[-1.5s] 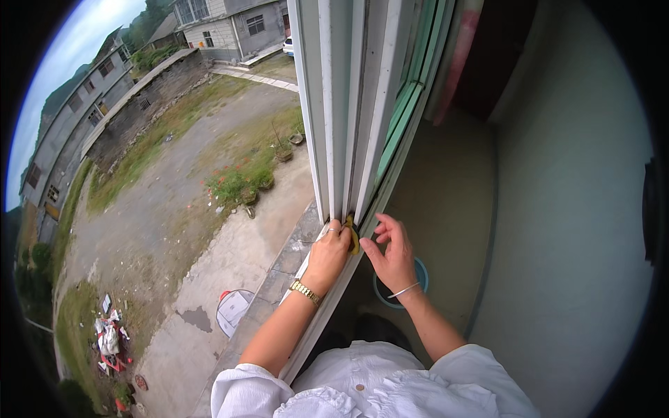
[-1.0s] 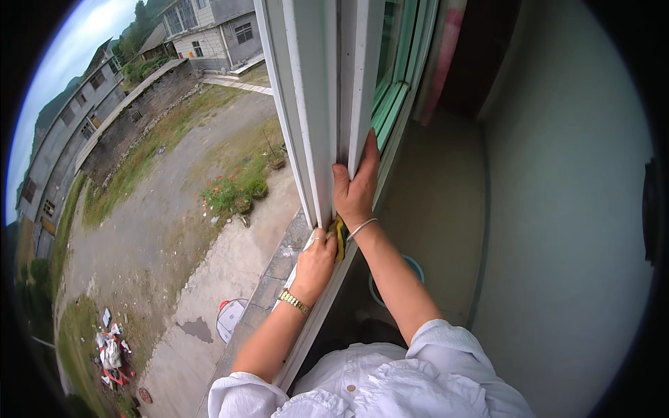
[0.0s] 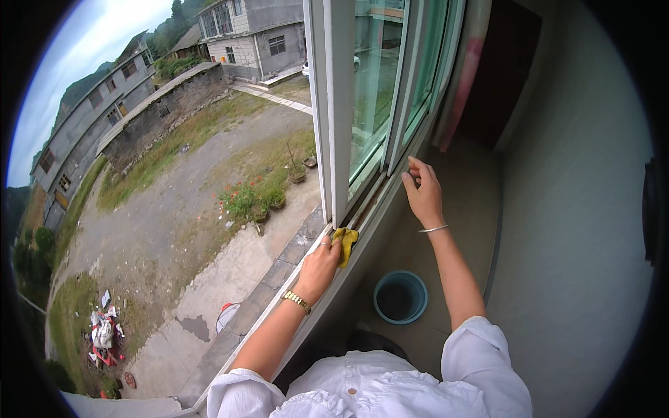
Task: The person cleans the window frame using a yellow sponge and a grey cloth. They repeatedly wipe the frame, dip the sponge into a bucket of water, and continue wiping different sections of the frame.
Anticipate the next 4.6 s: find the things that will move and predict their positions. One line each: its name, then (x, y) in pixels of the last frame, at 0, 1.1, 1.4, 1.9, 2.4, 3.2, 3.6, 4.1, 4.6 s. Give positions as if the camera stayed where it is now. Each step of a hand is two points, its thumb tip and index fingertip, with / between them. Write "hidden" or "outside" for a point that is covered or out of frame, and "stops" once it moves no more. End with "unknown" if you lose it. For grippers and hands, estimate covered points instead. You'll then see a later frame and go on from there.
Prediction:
yellow and green sponge: (345, 242) (361, 225) (361, 225) (357, 229) (370, 210) (384, 190) (390, 188) (390, 186) (396, 193)
black-handled screwdriver: hidden (351, 235) (370, 249) (345, 259) (378, 215) (389, 193) (395, 186) (403, 177) hidden
left hand: (333, 254)/(336, 242) (355, 259)/(346, 232) (364, 274)/(357, 243) (344, 280)/(344, 264) (346, 280)/(348, 266) (349, 278)/(352, 265) stops
right hand: (404, 176)/(410, 159) (359, 253)/(356, 243) (363, 257)/(367, 250) (359, 235)/(355, 226) (370, 214)/(367, 206) (384, 193)/(383, 188) (391, 189)/(392, 187) (408, 178)/(407, 173) (398, 182)/(401, 181)

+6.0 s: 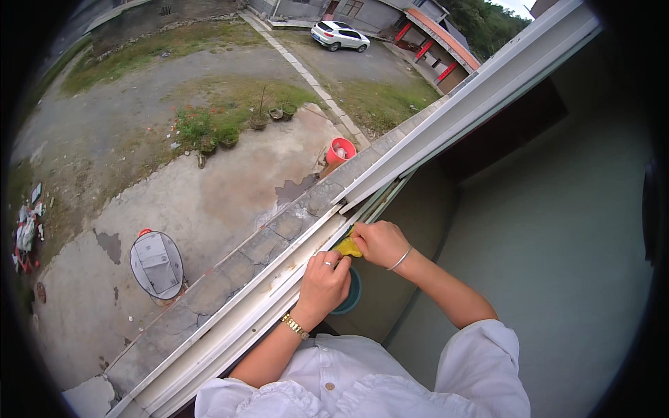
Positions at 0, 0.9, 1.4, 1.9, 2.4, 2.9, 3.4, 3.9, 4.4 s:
yellow and green sponge: (348, 248) (368, 217) (358, 212) (382, 183) (376, 191) (358, 206) (339, 222) hidden hidden
black-handled screwdriver: hidden hidden (379, 210) (390, 205) (401, 200) hidden hidden hidden hidden
right hand: (357, 236)/(361, 233) (375, 203)/(377, 205) (381, 211)/(380, 214) (389, 182)/(392, 185) (404, 198)/(404, 199) (382, 188)/(380, 190) (351, 222)/(353, 223) (391, 185)/(392, 185) (380, 193)/(377, 189)

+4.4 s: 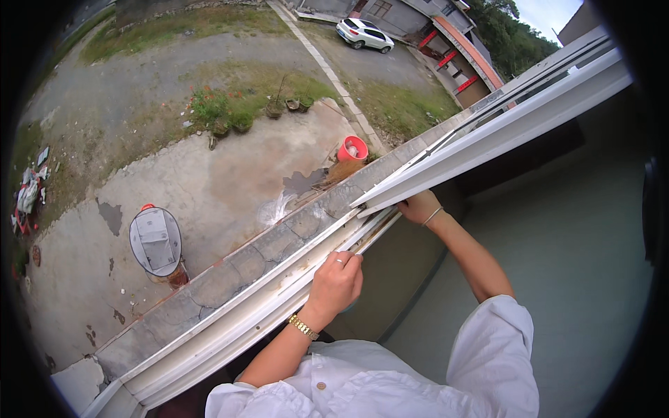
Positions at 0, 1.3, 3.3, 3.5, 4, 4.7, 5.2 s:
yellow and green sponge: hidden (372, 221) hidden hidden (323, 307) (320, 299) (327, 298)
black-handled screwdriver: hidden (395, 237) (348, 326) (356, 320) (354, 320) (353, 321) (348, 324)
left hand: (355, 267)/(360, 260) (369, 246)/(369, 219) (320, 298)/(321, 296) (311, 300)/(312, 298) (326, 307)/(322, 304) (324, 295)/(321, 299) (329, 293)/(331, 295)
right hand: (398, 201)/(396, 197) (390, 238)/(391, 232) (349, 327)/(347, 326) (357, 321)/(354, 320) (356, 320)/(353, 320) (355, 321)/(351, 321) (350, 325)/(346, 324)

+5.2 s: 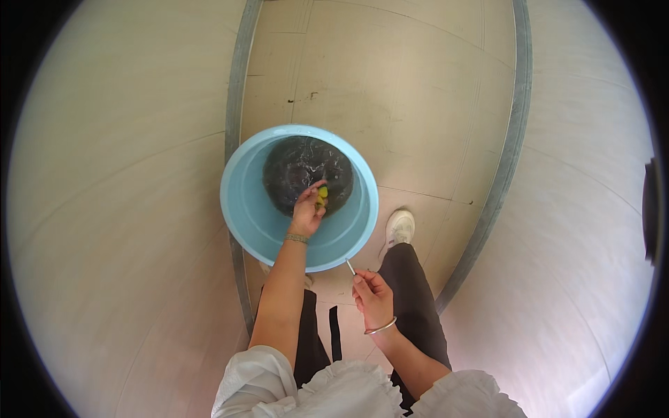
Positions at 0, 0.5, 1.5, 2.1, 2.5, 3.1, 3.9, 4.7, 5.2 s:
yellow and green sponge: (321, 195) (271, 255) hidden hidden hidden hidden hidden hidden hidden
black-handled screwdriver: (354, 274) (368, 293) hidden hidden hidden hidden hidden hidden hidden
left hand: (316, 187)/(324, 183) (329, 206)/(325, 213) unknown
right hand: (355, 278)/(353, 272) (365, 294)/(366, 287) unknown

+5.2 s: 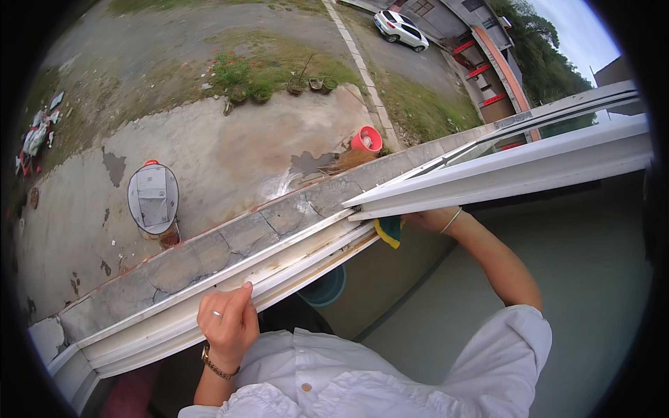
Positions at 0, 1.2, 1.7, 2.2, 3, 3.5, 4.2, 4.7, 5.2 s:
yellow and green sponge: (389, 230) (355, 250) (281, 306) (216, 339) (396, 225) (409, 205) hidden hidden (380, 220)
black-handled screwdriver: hidden (369, 236) (289, 280) (339, 277) (404, 268) (428, 207) hidden hidden (404, 215)
left hand: (243, 297)/(249, 286) (249, 296)/(253, 287) (254, 303)/(261, 298) (215, 338)/(193, 325) (379, 252)/(398, 240) (394, 224)/(404, 210) (406, 221)/(415, 205) (323, 277)/(331, 268) (318, 276)/(326, 266)
right hand: (405, 215)/(401, 203) (367, 238)/(380, 237) (294, 287)/(306, 282) (228, 318)/(247, 314) (402, 266)/(405, 263) (432, 214)/(435, 213) (426, 200)/(426, 197) (410, 205)/(400, 195) (394, 210)/(398, 199)

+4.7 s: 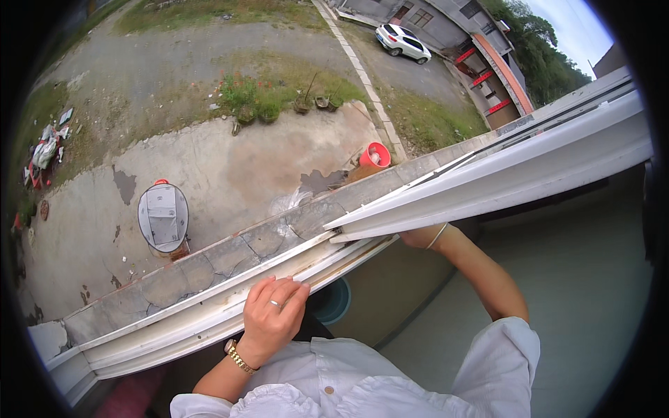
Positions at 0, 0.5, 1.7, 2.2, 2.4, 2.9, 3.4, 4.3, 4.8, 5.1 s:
yellow and green sponge: hidden (365, 241) hidden (344, 247) (343, 247) (338, 247) (334, 247) (338, 244) (208, 315) (139, 317)
black-handled screwdriver: hidden (390, 234) hidden (370, 249) (370, 248) (369, 246) (368, 243) (373, 236) (229, 299) (296, 264)
left hand: (304, 298)/(311, 290) (300, 297)/(305, 288) (294, 294)/(301, 285) (294, 295)/(301, 287) (290, 296)/(297, 288) (292, 294)/(300, 286) (294, 294)/(301, 287) (286, 292)/(291, 284) (213, 324)/(208, 309) (144, 322)/(138, 319)
right hand: (399, 223)/(388, 214) (378, 230)/(383, 218) (407, 207)/(407, 199) (360, 244)/(368, 234) (388, 228)/(395, 223) (408, 207)/(409, 198) (355, 239)/(356, 243) (364, 231)/(362, 236) (222, 299)/(226, 300) (304, 255)/(294, 260)

